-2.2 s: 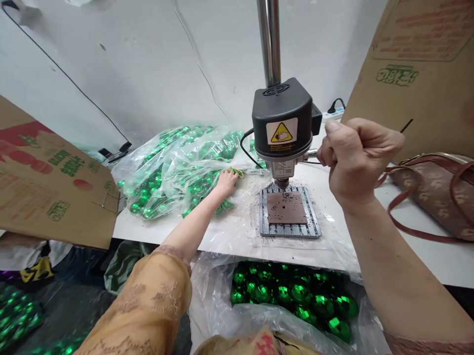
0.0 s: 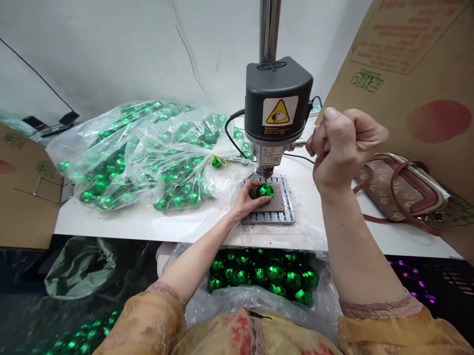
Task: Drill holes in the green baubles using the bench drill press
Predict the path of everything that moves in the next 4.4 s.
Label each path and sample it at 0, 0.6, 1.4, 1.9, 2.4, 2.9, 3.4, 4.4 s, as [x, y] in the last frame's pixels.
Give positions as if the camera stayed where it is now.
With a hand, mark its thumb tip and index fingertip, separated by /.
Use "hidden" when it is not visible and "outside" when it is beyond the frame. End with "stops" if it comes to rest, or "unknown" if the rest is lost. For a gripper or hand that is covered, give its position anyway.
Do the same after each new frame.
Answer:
green faceted bauble: [266, 191] [266, 191] [266, 191] [258, 224] hidden hidden hidden hidden
green faceted bauble: [216, 162] [216, 162] [216, 162] [216, 162] [216, 162] [213, 159] [229, 167] [262, 189]
drill press feed lever with red knob: [307, 144] [305, 145] [303, 154] [307, 139] stops
right hand: [333, 103]/[335, 150] [328, 129]/[335, 166] [312, 162]/[321, 187] [320, 86]/[332, 116] [322, 88]/[331, 122] [323, 94]/[328, 127] [322, 92]/[329, 126] [323, 84]/[329, 125]

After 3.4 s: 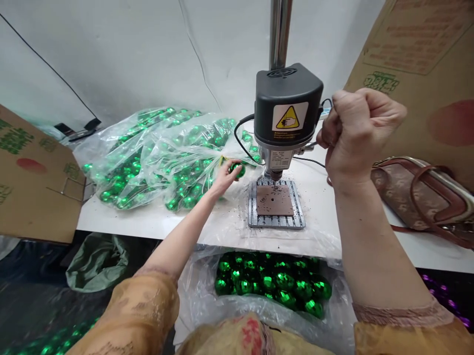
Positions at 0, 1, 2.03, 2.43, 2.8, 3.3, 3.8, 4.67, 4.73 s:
green faceted bauble: [238, 170] [272, 191] [276, 194] [276, 193] [276, 192] [275, 193] [275, 194] hidden hidden
left hand: [242, 167]/[241, 163] [273, 192]/[269, 183] [279, 197]/[273, 185] [280, 197]/[274, 185] [280, 197]/[274, 184] [280, 197]/[274, 185] [280, 196]/[272, 184] [261, 301]/[269, 279] [256, 310]/[266, 284]
right hand: [334, 96]/[341, 129] [334, 88]/[341, 128] [326, 81]/[340, 111] [339, 96]/[344, 143] [339, 138]/[345, 172] [329, 156]/[338, 183] [331, 131]/[338, 165] [334, 99]/[342, 131] [333, 98]/[341, 132]

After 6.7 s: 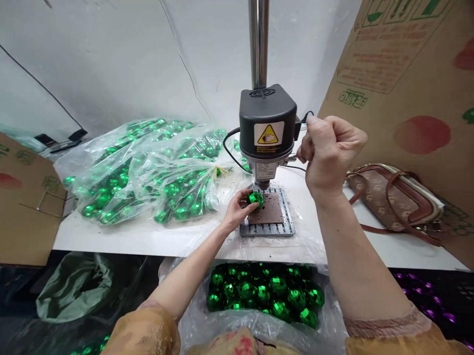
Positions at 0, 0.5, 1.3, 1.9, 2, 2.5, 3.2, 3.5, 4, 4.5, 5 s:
green faceted bauble: [256, 199] [260, 201] [264, 202] [265, 203] [264, 203] [264, 202] hidden hidden hidden hidden hidden
green faceted bauble: hidden hidden hidden hidden hidden hidden hidden hidden hidden [231, 185] [252, 201]
left hand: [260, 202]/[253, 191] [265, 207]/[259, 192] [270, 209]/[262, 196] [270, 209]/[262, 195] [270, 209]/[262, 196] [271, 208]/[262, 196] [264, 304]/[279, 296] [229, 198]/[237, 199] [251, 174]/[252, 168] [232, 173]/[230, 175] [257, 200]/[251, 192]
right hand: [308, 115]/[315, 151] [307, 115]/[317, 153] [310, 130]/[319, 164] [310, 164]/[320, 189] [308, 168]/[318, 192] [307, 167]/[316, 193] [311, 122]/[320, 159] [311, 130]/[317, 163] [308, 132]/[318, 165] [308, 134]/[318, 169] [308, 132]/[314, 166]

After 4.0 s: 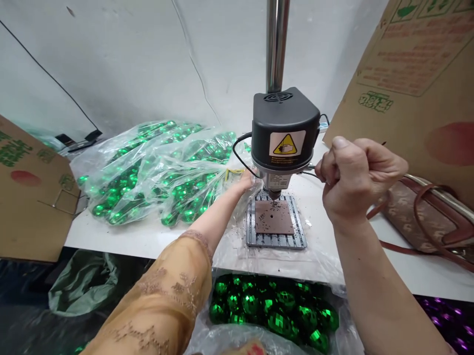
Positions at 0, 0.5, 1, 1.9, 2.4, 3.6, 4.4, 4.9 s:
green faceted bauble: hidden [239, 190] [260, 209] [271, 211] [274, 211] [273, 211] hidden hidden
left hand: [260, 179]/[261, 173] [241, 179]/[238, 181] [266, 209]/[259, 199] [276, 217]/[271, 200] [279, 218]/[273, 200] [279, 217]/[272, 201] outside/[308, 335] [229, 205]/[234, 201]
right hand: [333, 142]/[343, 179] [332, 144]/[343, 184] [332, 142]/[338, 180] [330, 110]/[344, 154] [337, 130]/[346, 173] unknown

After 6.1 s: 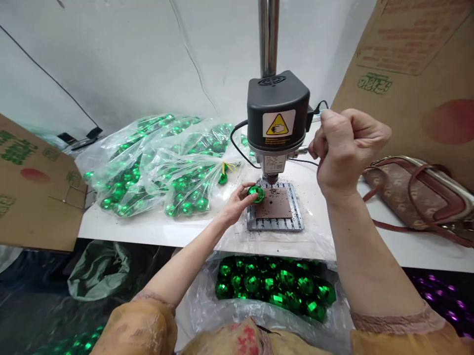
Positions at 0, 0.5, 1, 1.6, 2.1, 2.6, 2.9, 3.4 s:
green faceted bauble: [256, 194] [264, 190] [268, 192] [271, 193] [273, 197] stops
drill press feed lever with red knob: [308, 150] [311, 149] [311, 150] [311, 150] [311, 149] [310, 152] [310, 152] [310, 160]
left hand: [257, 192]/[254, 185] [264, 189]/[258, 184] [272, 198]/[265, 185] [275, 199]/[267, 186] [276, 206]/[270, 188] stops
right hand: [324, 110]/[333, 150] [326, 103]/[333, 148] [327, 101]/[333, 147] [327, 101]/[336, 148] [328, 104]/[333, 149] [327, 136]/[331, 171] [327, 147]/[331, 178] [317, 169]/[327, 192]

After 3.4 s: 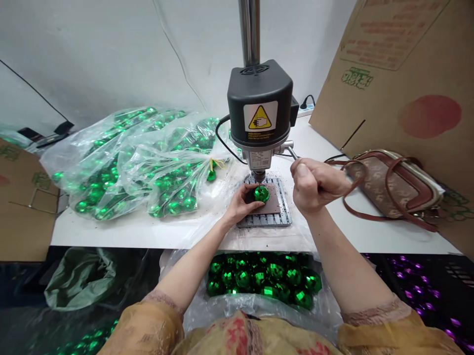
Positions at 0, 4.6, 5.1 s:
drill press feed lever with red knob: [295, 156] hidden [317, 104]
left hand: [265, 203]/[258, 186] [128, 223]/[128, 220] unknown
right hand: [301, 165]/[311, 188] [250, 264]/[241, 263] [207, 268]/[179, 273]

